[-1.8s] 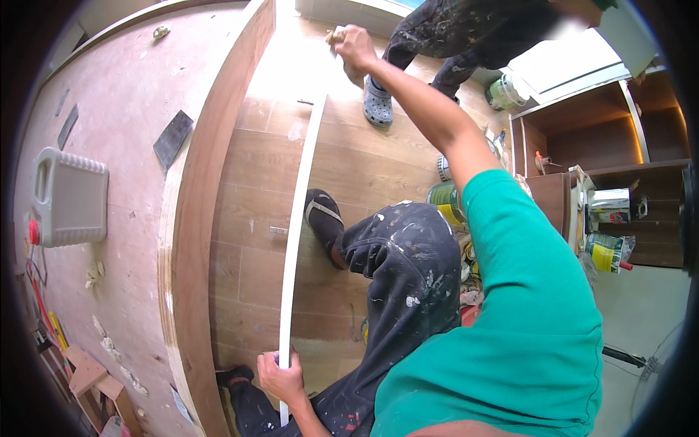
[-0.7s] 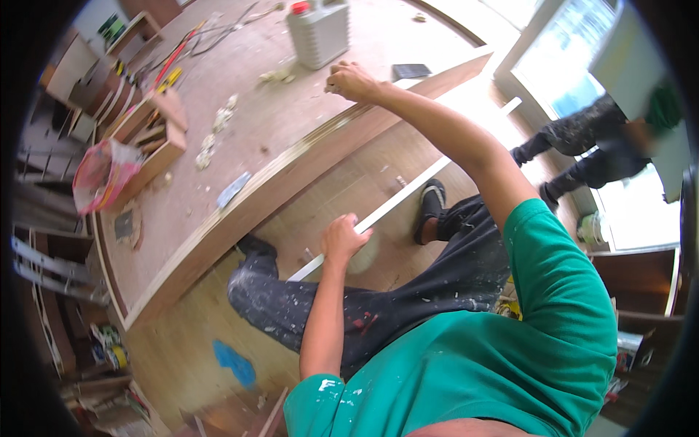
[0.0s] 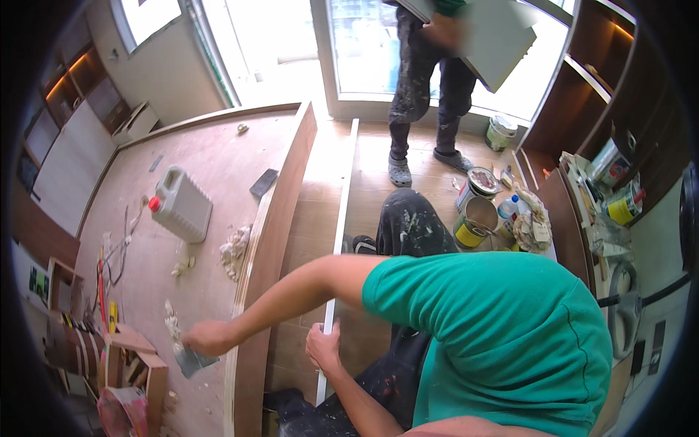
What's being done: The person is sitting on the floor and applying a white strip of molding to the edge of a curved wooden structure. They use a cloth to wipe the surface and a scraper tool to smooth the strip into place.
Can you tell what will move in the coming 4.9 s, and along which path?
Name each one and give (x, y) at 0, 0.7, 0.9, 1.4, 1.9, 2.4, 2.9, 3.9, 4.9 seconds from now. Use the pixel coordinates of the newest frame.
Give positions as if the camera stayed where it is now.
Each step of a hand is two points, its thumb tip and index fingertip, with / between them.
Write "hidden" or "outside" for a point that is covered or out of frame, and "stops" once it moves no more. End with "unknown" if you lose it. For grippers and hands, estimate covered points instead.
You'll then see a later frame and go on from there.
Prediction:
gray-blue sandpaper piece: (194, 361) (355, 155) (339, 194) (348, 132) (354, 123) (348, 122) (350, 122) (354, 126) (322, 256)
long white strip: (341, 227) (335, 235) (332, 241) (336, 234) (342, 235) stops
left hand: (337, 321)/(326, 328) (336, 281)/(327, 277) (333, 282)/(326, 277) (335, 285)/(327, 277) (340, 286)/(330, 277) (340, 289)/(330, 279) (342, 288)/(332, 278) (343, 287)/(333, 277) (327, 271)/(329, 277)
right hand: (196, 346)/(193, 343) (371, 162)/(351, 157) (356, 199)/(335, 194) (357, 137)/(344, 129) (362, 131)/(351, 124) (358, 128)/(345, 122) (360, 125)/(349, 118) (364, 131)/(352, 124) (269, 193)/(266, 177)

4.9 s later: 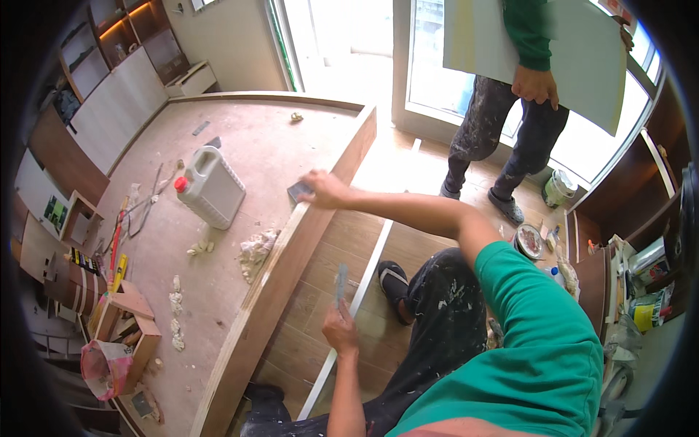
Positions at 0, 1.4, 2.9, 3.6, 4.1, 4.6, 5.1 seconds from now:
gray-blue sandpaper piece: (341, 284) (340, 298) (339, 303) (342, 299) (344, 295) (341, 293) (333, 281)
dark flat scraper: (299, 192) (435, 135) (415, 147) (408, 167) (405, 178) (390, 207) (383, 215)
left hand: (342, 299)/(342, 304) (339, 315)/(337, 319) (338, 317)/(336, 320) (341, 314)/(339, 317) (342, 312)/(340, 314) (339, 307)/(335, 309) (334, 298)/(333, 305)
right hand: (301, 202)/(303, 181) (434, 131)/(434, 126) (407, 154)/(412, 135) (400, 172)/(405, 151) (396, 188)/(402, 167) (387, 208)/(391, 186) (377, 227)/(381, 202)

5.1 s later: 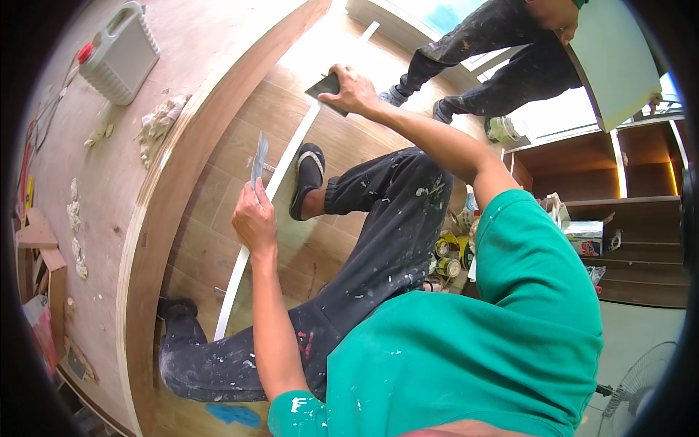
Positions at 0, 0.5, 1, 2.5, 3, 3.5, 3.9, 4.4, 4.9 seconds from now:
gray-blue sandpaper piece: (259, 160) (260, 157) (262, 155) (256, 125) (299, 104) (297, 108) (364, 23) (354, 38) (356, 33)
dark flat scraper: (327, 92) (306, 115) (312, 116) (235, 162) (259, 172) (260, 178) (259, 183) stops
left hand: (258, 180)/(256, 190) (259, 180)/(258, 186) (262, 179)/(260, 183) (249, 179)/(244, 174) (274, 194)/(261, 197) (273, 196)/(261, 199) (274, 202)/(260, 201) stops
right hand: (319, 102)/(329, 76) (306, 121)/(314, 92) (311, 119)/(322, 90) (275, 123)/(261, 119) (322, 113)/(295, 106) (321, 120)/(293, 110) (370, 38)/(358, 21) (365, 52)/(349, 34) (363, 41)/(351, 27)

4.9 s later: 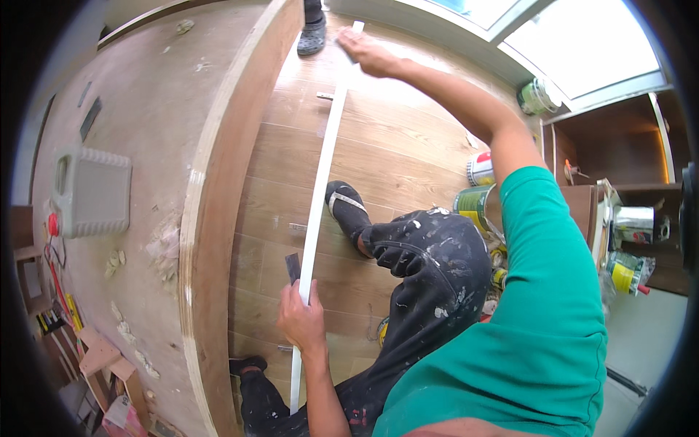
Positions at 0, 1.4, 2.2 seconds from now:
gray-blue sandpaper piece: (344, 43) (351, 105) (239, 301)
dark flat scraper: (293, 268) (282, 251) (251, 256)
long white strip: (317, 204) (305, 242) (300, 254)
left hand: (313, 286)/(299, 286) (304, 258)/(290, 259) (232, 293)/(240, 266)
right hand: (356, 51)/(335, 38) (370, 119)/(344, 98) (276, 301)/(238, 299)

